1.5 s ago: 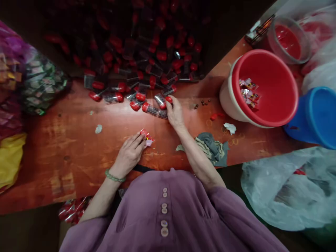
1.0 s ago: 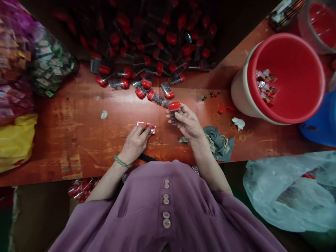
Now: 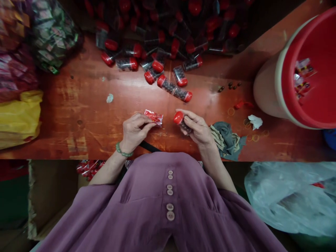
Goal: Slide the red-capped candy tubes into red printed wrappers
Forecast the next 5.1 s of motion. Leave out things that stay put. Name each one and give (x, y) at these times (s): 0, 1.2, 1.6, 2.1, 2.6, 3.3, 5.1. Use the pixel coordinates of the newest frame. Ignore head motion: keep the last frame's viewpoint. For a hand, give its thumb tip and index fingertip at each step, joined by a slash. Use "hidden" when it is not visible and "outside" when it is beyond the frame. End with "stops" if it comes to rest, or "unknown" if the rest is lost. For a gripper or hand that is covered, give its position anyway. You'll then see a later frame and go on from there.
red-capped candy tube: (183, 122) (169, 130) (162, 118) (157, 116) (156, 115) (141, 134) hidden
red printed wrapper: (154, 118) (159, 125) (147, 111) (143, 106) (144, 107) (139, 132) hidden
left hand: (157, 123)/(155, 124) (164, 135)/(166, 126) (151, 117)/(157, 117) (151, 108)/(153, 111) (152, 110)/(157, 110) (142, 138)/(149, 132) (155, 123)/(155, 124)
right hand: (183, 117)/(177, 111) (164, 123)/(160, 124) (158, 123)/(156, 112) (159, 123)/(155, 115) (155, 122)/(157, 112) (147, 147)/(157, 136) unknown

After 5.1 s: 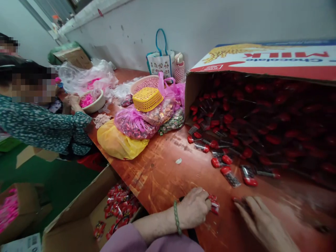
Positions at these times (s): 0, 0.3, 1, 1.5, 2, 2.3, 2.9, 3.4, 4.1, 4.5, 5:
red-capped candy tube: hidden (250, 216) (243, 225) (228, 215) (222, 207) (237, 218) (239, 225) (224, 220) (253, 224) (232, 218) (229, 217)
red printed wrapper: (213, 202) (213, 203) (214, 206) (212, 205) (209, 204) (210, 203) (212, 206) (210, 203) (210, 208) stops

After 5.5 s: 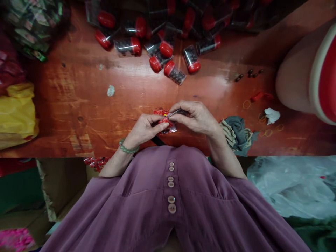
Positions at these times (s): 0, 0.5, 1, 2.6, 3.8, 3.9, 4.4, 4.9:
red-capped candy tube: (173, 115) (172, 116) (172, 113) (182, 109) (171, 109) (172, 110) (168, 115) (162, 114)
red printed wrapper: (163, 121) (159, 117) (151, 109) (168, 94) (154, 96) (154, 97) (153, 104) (150, 108)
left hand: (172, 125)/(173, 125) (159, 123)/(164, 114) (163, 108)/(160, 110) (176, 98)/(176, 104) (166, 96)/(171, 97) (166, 97)/(171, 98) (161, 109)/(160, 108) (155, 107)/(159, 108)
right hand: (170, 117)/(169, 115) (175, 108)/(174, 110) (169, 113)/(169, 106) (170, 109)/(168, 99) (171, 116)/(169, 101) (170, 117)/(169, 103) (167, 122)/(168, 111) (163, 120)/(161, 106)

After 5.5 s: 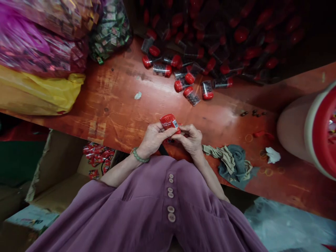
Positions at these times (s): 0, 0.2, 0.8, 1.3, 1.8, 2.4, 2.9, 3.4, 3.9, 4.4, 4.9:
red-capped candy tube: (172, 127) (156, 134) hidden hidden hidden hidden hidden hidden hidden hidden hidden
red-capped candy tube: (192, 96) (192, 96) (192, 96) (192, 96) (192, 94) (199, 138) (190, 140) (188, 139) (184, 135) (176, 123) (175, 122)
red printed wrapper: (170, 125) (155, 133) hidden hidden hidden hidden hidden hidden hidden hidden hidden
red printed wrapper: hidden hidden (172, 127) (174, 124) (175, 125) (177, 126) (176, 128) (176, 135) (176, 129) (166, 114) (161, 112)
left hand: (177, 128)/(177, 127) (162, 139)/(162, 136) (138, 148)/(135, 140) (174, 130)/(176, 130) (175, 131)/(176, 131) (176, 129)/(176, 130) (175, 136)/(179, 135) (175, 138)/(179, 137) (176, 138)/(182, 133) (173, 119)/(172, 121) (173, 117)/(172, 117)
right hand: (170, 135)/(176, 132) (166, 146)/(169, 137) (178, 140)/(175, 138) (180, 132)/(176, 126) (189, 98)/(190, 87) (200, 130)/(192, 128) (190, 132)/(182, 131) (186, 131)/(181, 133) (185, 125)/(179, 129) (179, 125)/(176, 117) (175, 127)/(175, 118)

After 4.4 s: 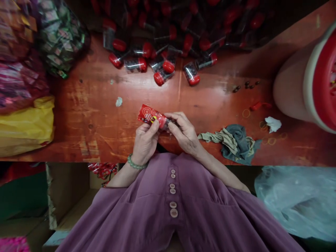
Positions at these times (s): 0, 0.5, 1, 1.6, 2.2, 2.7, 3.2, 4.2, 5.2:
red-capped candy tube: (166, 123) (165, 122) (164, 119) (164, 115) (164, 112) (164, 121) (156, 133) hidden hidden
red-capped candy tube: (170, 61) (170, 61) (170, 61) (170, 61) (170, 61) (170, 61) (170, 61) (170, 61) (173, 69)
red printed wrapper: (152, 116) (146, 115) (147, 110) (151, 105) (153, 105) (154, 116) (154, 132) hidden hidden
left hand: (160, 121)/(160, 123) (160, 118)/(159, 117) (160, 114)/(159, 114) (158, 109)/(162, 107) (159, 108)/(161, 107) (168, 118)/(171, 116) (167, 138)/(170, 133) (168, 150)/(171, 139) (167, 125)/(169, 124)
right hand: (169, 124)/(164, 116) (166, 127)/(163, 117) (167, 125)/(164, 116) (166, 122)/(166, 114) (164, 118)/(165, 109) (165, 129)/(177, 122) (160, 146)/(175, 138) (174, 126)/(173, 129) (174, 77)/(165, 68)

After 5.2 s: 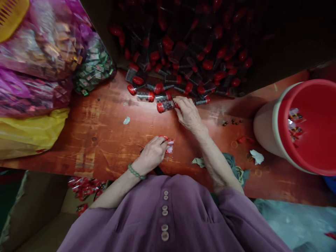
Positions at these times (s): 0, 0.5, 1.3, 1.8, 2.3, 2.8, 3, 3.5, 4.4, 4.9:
red-capped candy tube: (177, 103) (181, 122) (183, 148) (181, 156) (179, 155) (178, 155) (176, 151) (169, 148) (169, 137) (169, 142)
red printed wrapper: (167, 144) (167, 144) (166, 145) (169, 152) (167, 151) (168, 151) (164, 143) (155, 141) (158, 130) (158, 133)
left hand: (167, 146)/(169, 146) (163, 145)/(165, 146) (164, 147)/(165, 146) (167, 154)/(169, 154) (167, 154)/(173, 152) (168, 158)/(168, 143) (159, 150)/(160, 141) (163, 141)/(163, 142) (166, 133)/(166, 137) (167, 135)/(166, 137)
right hand: (178, 109)/(171, 101) (181, 123)/(174, 119) (180, 142)/(178, 140) (175, 151)/(170, 146) (175, 149)/(171, 146) (173, 148)/(171, 148) (175, 147)/(171, 143) (167, 150)/(164, 141) (167, 141)/(167, 132) (167, 150)/(159, 145)

